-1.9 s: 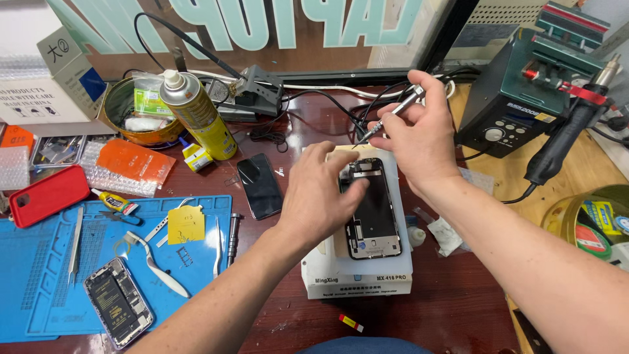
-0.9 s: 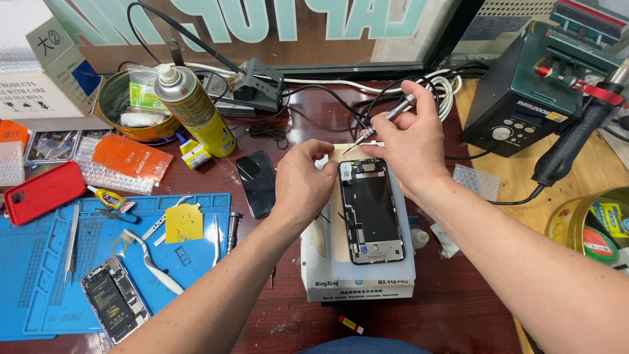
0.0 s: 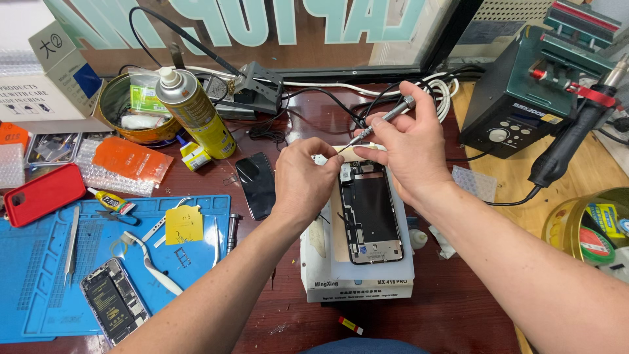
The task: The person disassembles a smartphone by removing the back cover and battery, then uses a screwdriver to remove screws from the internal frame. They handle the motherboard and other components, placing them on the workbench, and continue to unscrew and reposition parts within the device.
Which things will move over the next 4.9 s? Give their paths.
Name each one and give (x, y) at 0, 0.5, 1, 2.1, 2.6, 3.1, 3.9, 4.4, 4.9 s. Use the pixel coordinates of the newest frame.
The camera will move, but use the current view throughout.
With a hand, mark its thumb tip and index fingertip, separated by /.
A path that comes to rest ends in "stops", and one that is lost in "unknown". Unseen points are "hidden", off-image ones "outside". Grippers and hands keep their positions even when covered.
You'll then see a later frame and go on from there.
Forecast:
silver precision screwdriver: (381, 121) (382, 121) (382, 123) (425, 104) (413, 128) (389, 134) (387, 137) stops
left hand: (340, 158)/(332, 160) (341, 158)/(333, 158) (340, 157)/(332, 159) (366, 174)/(357, 155) (377, 211)/(369, 173) (380, 213)/(364, 167) (375, 213)/(367, 170) stops
right hand: (375, 119)/(399, 86) (376, 119)/(398, 86) (377, 120)/(400, 87) (413, 110)/(442, 56) (405, 134)/(426, 82) (382, 142)/(401, 92) (380, 142)/(401, 94) (379, 144)/(398, 97) (376, 146)/(396, 99)

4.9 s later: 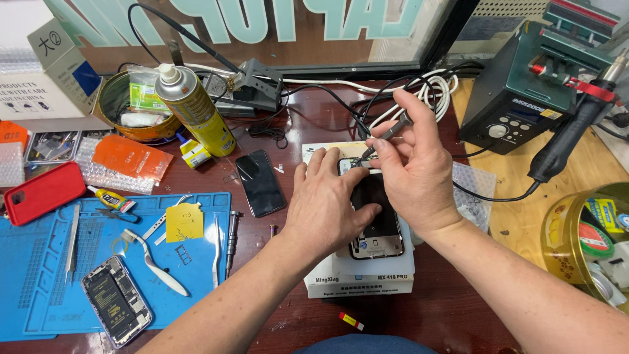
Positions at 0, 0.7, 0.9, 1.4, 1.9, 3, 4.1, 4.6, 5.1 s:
silver precision screwdriver: (385, 137) (369, 142) (360, 146) (362, 143) (362, 147) (359, 147) (363, 141) (366, 123) (376, 114)
right hand: (377, 143)/(397, 95) (359, 150)/(364, 110) (360, 150)/(356, 113) (365, 146)/(361, 138) (354, 145)/(356, 130) (353, 152)/(359, 131) (361, 141)/(356, 115) (361, 133)/(364, 82) (370, 115)/(397, 75)

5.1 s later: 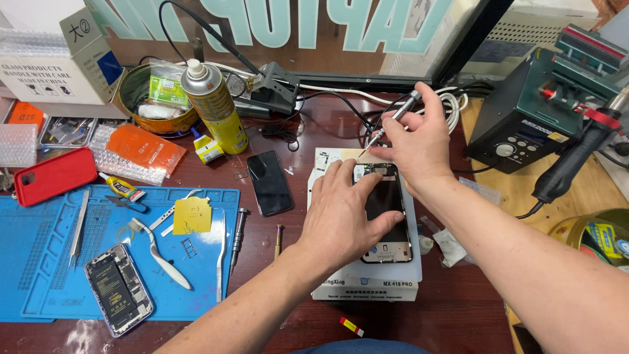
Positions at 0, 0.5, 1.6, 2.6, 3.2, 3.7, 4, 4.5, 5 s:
silver precision screwdriver: (391, 121) (394, 121) (387, 124) (388, 126) (390, 126) (434, 112) (436, 126) (429, 131) (428, 133)
left hand: (397, 221)/(376, 177) (351, 168)/(346, 160) (356, 158)/(346, 166) (354, 159)/(347, 168) (353, 162)/(348, 168) (363, 171)/(356, 160) (398, 207)/(385, 170) stops
right hand: (386, 121)/(414, 86) (387, 119)/(415, 88) (384, 120)/(412, 90) (387, 122)/(415, 93) (387, 124)/(416, 94) (423, 117)/(463, 75) (430, 131)/(459, 89) (421, 137)/(450, 95) (420, 138)/(450, 96)

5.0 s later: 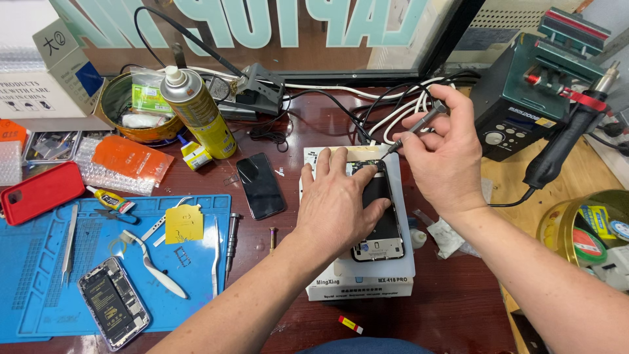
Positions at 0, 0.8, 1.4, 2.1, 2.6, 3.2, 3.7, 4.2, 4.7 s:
silver precision screwdriver: (413, 130) (404, 137) (397, 144) (422, 130) (423, 144) (431, 116) (429, 116) stops
left hand: (386, 206)/(372, 170) (383, 212)/(373, 172) (384, 212)/(372, 172) (387, 197)/(371, 164) (374, 168)/(365, 169) (383, 164)/(371, 167) (386, 164)/(372, 166) (385, 166)/(373, 168) (387, 199)/(377, 163)
right hand: (405, 135)/(431, 92) (393, 142)/(396, 129) (382, 134)/(391, 126) (416, 125)/(417, 109) (426, 133)/(431, 116) (411, 127)/(480, 74) (407, 128)/(471, 69) (405, 131)/(465, 70) (404, 133)/(466, 72)

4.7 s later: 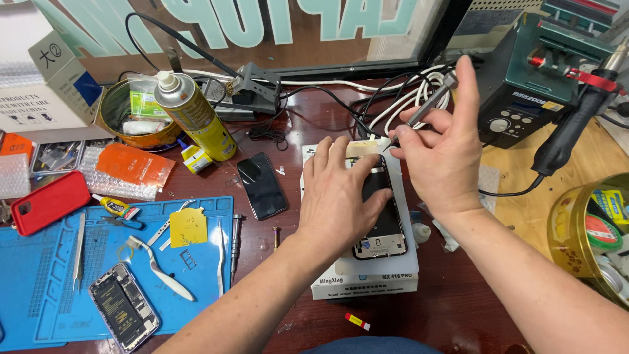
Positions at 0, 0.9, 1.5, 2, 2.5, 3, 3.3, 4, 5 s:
silver precision screwdriver: (422, 111) (410, 121) (410, 121) (392, 125) (391, 131) (382, 143) (376, 146) (379, 144) (394, 123)
left hand: (385, 197)/(374, 160) (387, 198)/(372, 166) (387, 199)/(373, 166) (386, 198)/(374, 164) (383, 202)/(371, 167) (384, 204)/(370, 169) (385, 203)/(369, 170) (383, 203)/(369, 168) (344, 172)/(327, 157)
right hand: (400, 128)/(462, 61) (394, 137)/(450, 78) (395, 136)/(448, 78) (383, 141)/(415, 88) (389, 125)/(397, 107) (383, 136)/(380, 121) (376, 140)/(375, 122) (384, 136)/(381, 113) (390, 130)/(399, 91)

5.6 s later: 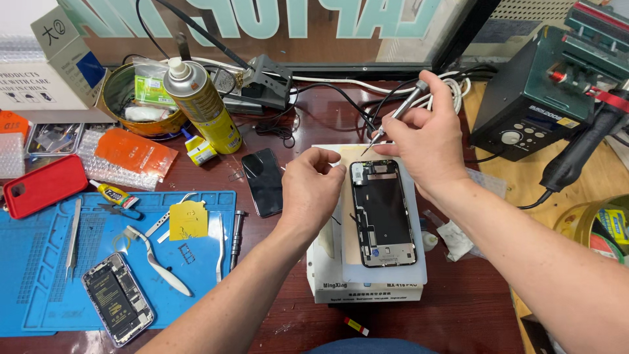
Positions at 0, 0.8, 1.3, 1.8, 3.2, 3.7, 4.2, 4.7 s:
silver precision screwdriver: (397, 115) (254, 257) (257, 249) (260, 238) stops
gold screwdriver with purple cap: (275, 249) (275, 249) (277, 243) (368, 125) (408, 121) (408, 126) stops
left hand: (340, 167)/(335, 162) (263, 249)/(253, 254) (273, 247)/(270, 244) (362, 119)/(356, 121) (371, 156)/(364, 153) (370, 161)/(360, 164) stops
right hand: (386, 119)/(419, 75) (363, 138)/(356, 130) (406, 146)/(396, 137) (370, 134)/(360, 91) (400, 112)/(428, 87) (398, 119)/(429, 88) (397, 119)/(430, 88) (403, 117)/(437, 83)

